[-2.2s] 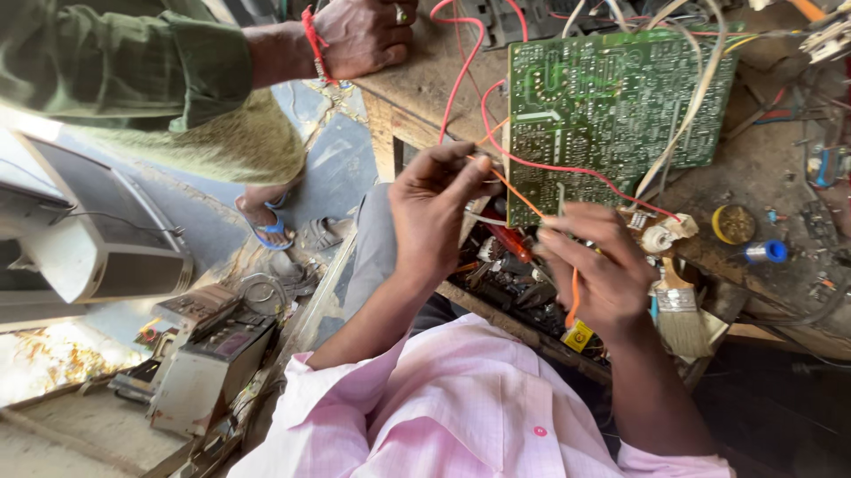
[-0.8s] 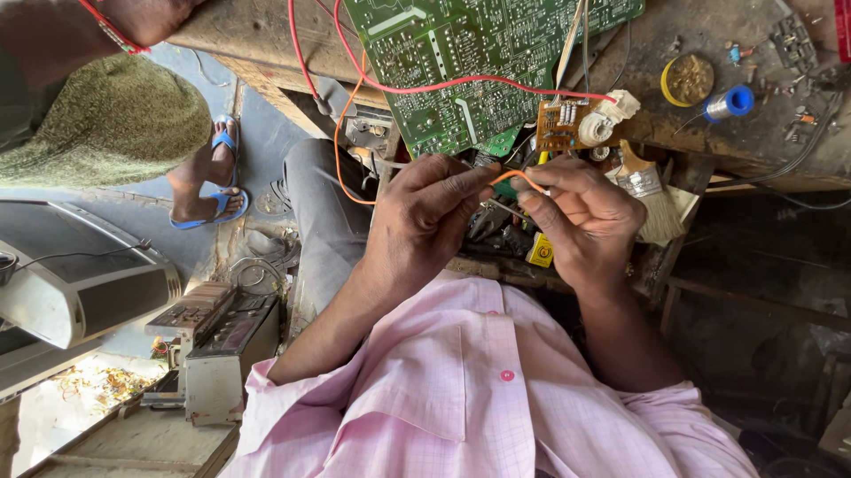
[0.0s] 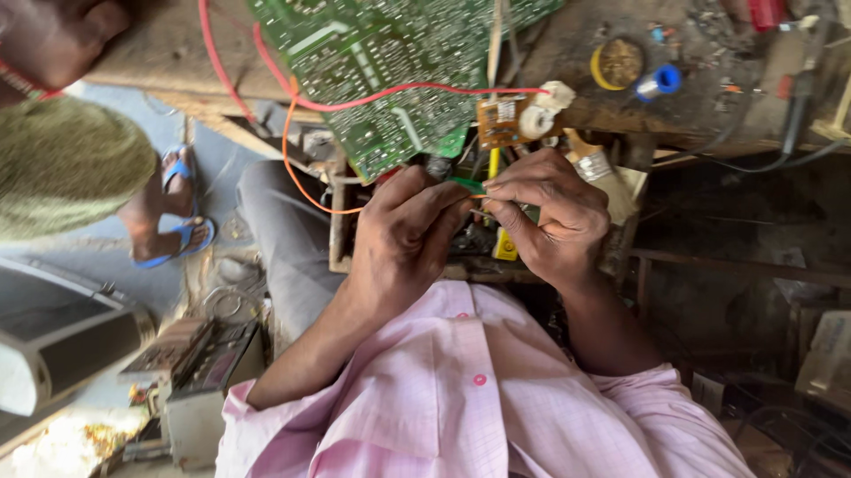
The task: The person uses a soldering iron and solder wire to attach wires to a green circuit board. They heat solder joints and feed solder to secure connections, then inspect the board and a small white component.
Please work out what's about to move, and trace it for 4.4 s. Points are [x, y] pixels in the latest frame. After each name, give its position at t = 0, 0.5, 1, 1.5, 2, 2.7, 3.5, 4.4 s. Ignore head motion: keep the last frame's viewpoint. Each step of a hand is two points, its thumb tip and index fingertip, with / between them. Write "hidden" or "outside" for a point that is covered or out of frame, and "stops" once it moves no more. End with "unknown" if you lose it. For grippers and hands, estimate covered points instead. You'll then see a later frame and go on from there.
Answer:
orange wire: [351, 211] [349, 229] [363, 221] [362, 232] [363, 240] [380, 229] [397, 228] [372, 222]
round yellow flux tin: [617, 64] [617, 64] [537, 186] [508, 213] [646, 101] [643, 109] stops
small circuit board with white socket: [519, 119] [519, 119] [519, 119] [519, 119] [519, 119] [541, 159] [578, 152] [554, 86]
left hand: [464, 207]/[461, 191] [459, 210]/[455, 198] [494, 212]/[488, 191] [485, 228]/[481, 201] [489, 236]/[489, 220] [513, 218]/[510, 209] [539, 221]/[541, 198] [500, 105]/[499, 89]
right hand: [498, 196]/[508, 188] [605, 100]/[652, 38] [523, 203]/[575, 157] [495, 224]/[520, 190] [634, 116]/[706, 60] [570, 167]/[579, 155] [585, 155]/[614, 136] [558, 87]/[571, 54]

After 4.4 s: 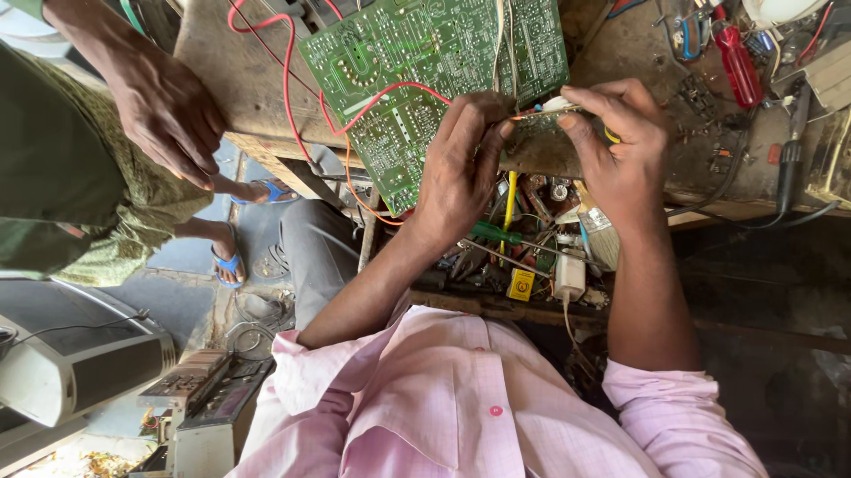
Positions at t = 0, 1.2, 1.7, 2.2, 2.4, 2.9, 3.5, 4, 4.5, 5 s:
orange wire: [390, 220] [381, 235] [394, 237] stops
small circuit board with white socket: [552, 110] [522, 128] [533, 122] [535, 122] [537, 124] [539, 123] stops
soldering iron: [793, 149] [790, 172] [831, 216] [640, 202] [633, 194] [632, 190] [634, 187] [640, 181] [643, 174] [642, 171]
left hand: [506, 125]/[505, 111] [462, 142]/[467, 136] [482, 132]/[484, 126] [486, 133]/[489, 121] [490, 136]/[493, 122] [493, 136]/[499, 121] [500, 144]/[503, 135] [496, 150]/[505, 134] stops
right hand: [559, 118]/[569, 90] [769, 219]/[788, 215] [840, 266]/[821, 264] [660, 228]/[691, 222] [647, 219]/[678, 211] [646, 215]/[669, 209] [656, 216]/[673, 210] [665, 206]/[687, 198] [676, 192]/[695, 183] [677, 188]/[698, 174]

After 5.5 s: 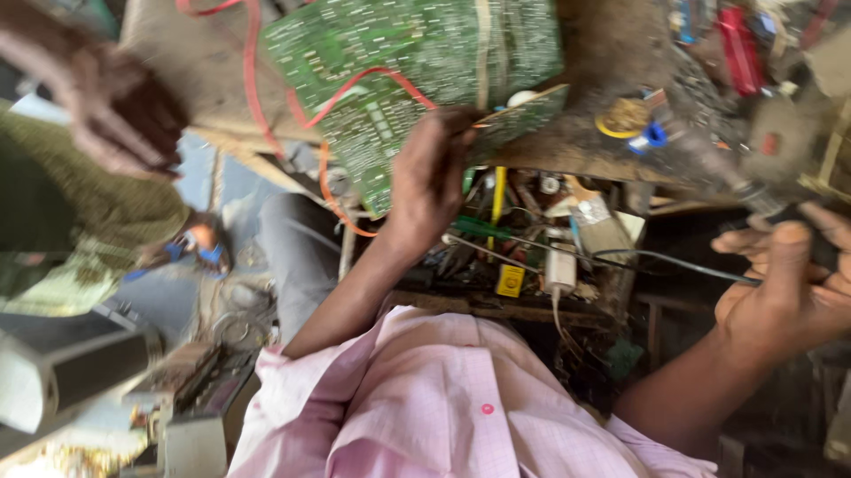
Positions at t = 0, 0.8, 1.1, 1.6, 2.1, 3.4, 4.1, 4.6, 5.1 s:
orange wire: [367, 234] [384, 245] [385, 237] [388, 241] [395, 233] [405, 240] [408, 243] [402, 252] [391, 252]
small circuit board with white socket: [523, 116] [534, 149] [540, 148] [539, 173] [552, 168] [551, 175] [553, 179] [543, 173] [545, 156]
soldering iron: [753, 195] [809, 168] [808, 198] stops
left hand: [464, 137]/[473, 121] [480, 169]/[481, 165] [493, 179]/[492, 172] [509, 207]/[512, 196] [536, 207]/[535, 188] [539, 228]/[542, 203] [538, 228]/[547, 200] [519, 195]/[521, 184] [517, 185]/[522, 163]
right hand: [786, 219]/[803, 212] [799, 181]/[828, 180] [752, 178]/[787, 166] [508, 206]/[578, 138] [522, 206]/[585, 163] [514, 214]/[581, 175] [518, 219]/[581, 179] [506, 226]/[558, 169] [502, 204]/[559, 149]

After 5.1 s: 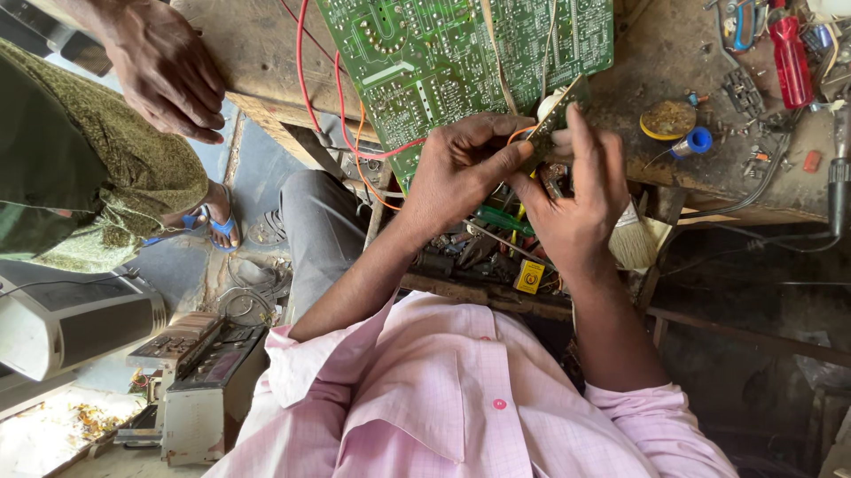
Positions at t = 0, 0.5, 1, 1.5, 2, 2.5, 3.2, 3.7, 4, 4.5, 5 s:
orange wire: [388, 206] [390, 208] [388, 208] [390, 205] [373, 191] [398, 183] [408, 188] [414, 192] [415, 194] [425, 197] [433, 201]
small circuit board with white socket: [556, 117] [560, 114] [561, 119] [557, 125] [543, 133] [556, 125] [563, 133] [571, 136] [573, 140] [580, 144] [596, 139]
soldering iron: [839, 170] [839, 170] [839, 170] [839, 170] [839, 170] outside [844, 227] [814, 217] [825, 212] [817, 222] [827, 229]
left hand: [524, 147]/[532, 125] [525, 144]/[535, 124] [521, 145]/[530, 127] [521, 140]/[531, 126] [503, 150]/[509, 135] [517, 142]/[524, 123] [524, 147]/[530, 132] [531, 153]/[538, 137] [532, 156]/[539, 136] [542, 159]/[548, 139] [555, 156]/[555, 156]
right hand: [507, 166]/[571, 107] [510, 169]/[556, 125] [509, 166]/[542, 130] [550, 183]/[579, 158] [818, 236]/outside [816, 221]/[847, 217] [777, 300]/[791, 297] [740, 282]/[760, 281] [738, 283]/[758, 279] [746, 279]/[762, 275] [772, 285]/[776, 277]

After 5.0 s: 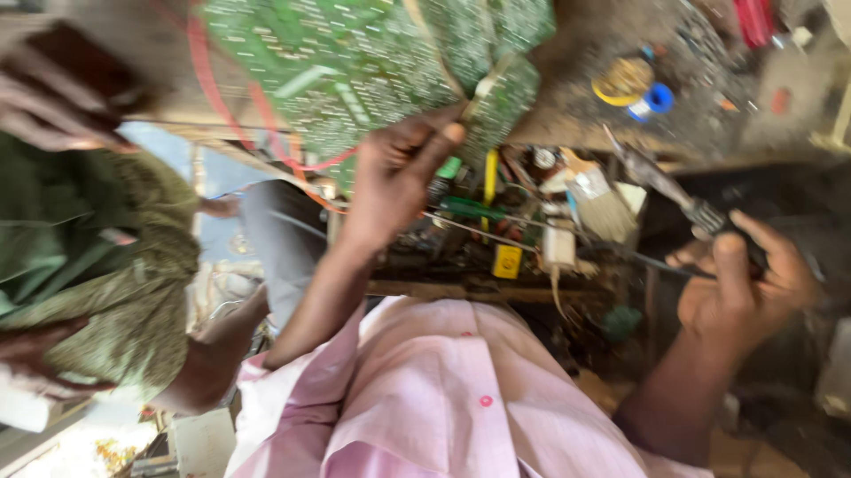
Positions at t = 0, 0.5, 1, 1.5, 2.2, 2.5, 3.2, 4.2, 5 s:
orange wire: [328, 206] [343, 213] [349, 213] [356, 213] [359, 202] stops
small circuit board with white socket: [500, 104] [507, 105] [515, 101] [520, 104] [522, 97] stops
soldering iron: [703, 214] [611, 199] [587, 193] [600, 207] [598, 213] [600, 202] [609, 180] [598, 183] [609, 183]
left hand: [456, 132]/[460, 131] [469, 131]/[478, 107] [478, 135]/[484, 108] [484, 139]/[490, 114] [490, 143]/[493, 110] [491, 139]/[495, 106] [490, 137]/[496, 103] stops
right hand: [724, 237]/[728, 226] [649, 199]/[649, 189] [639, 193]/[635, 185] [645, 202]/[645, 194] [626, 217]/[656, 208] [622, 222]/[650, 209] [638, 202]/[661, 183] [634, 207]/[651, 192] [645, 192]/[660, 173]

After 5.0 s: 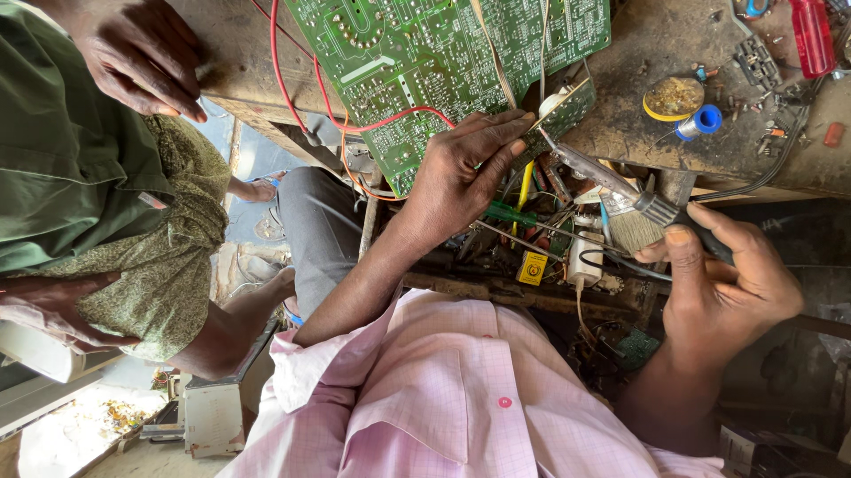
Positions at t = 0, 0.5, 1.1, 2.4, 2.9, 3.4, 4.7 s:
orange wire: [387, 198] [384, 198] [380, 199] [410, 227] [441, 227] [425, 245] [447, 238]
small circuit board with white socket: [560, 110] [558, 110] [550, 113] [583, 168] [605, 166] [662, 161] [600, 186]
soldering iron: [654, 207] [652, 203] [722, 216] outside hidden hidden outside
left hand: [522, 147]/[530, 121] [519, 143]/[528, 116] [511, 136]/[521, 111] [548, 225]/[553, 189] [545, 247]/[572, 205] [495, 266]/[513, 216] [446, 274]/[417, 246]
right hand: [677, 222]/[694, 205] [675, 220]/[690, 206] [752, 247]/[767, 235] [844, 185]/[846, 220] [583, 216]/[606, 186] [667, 190]/[668, 173] [710, 182]/[750, 157]

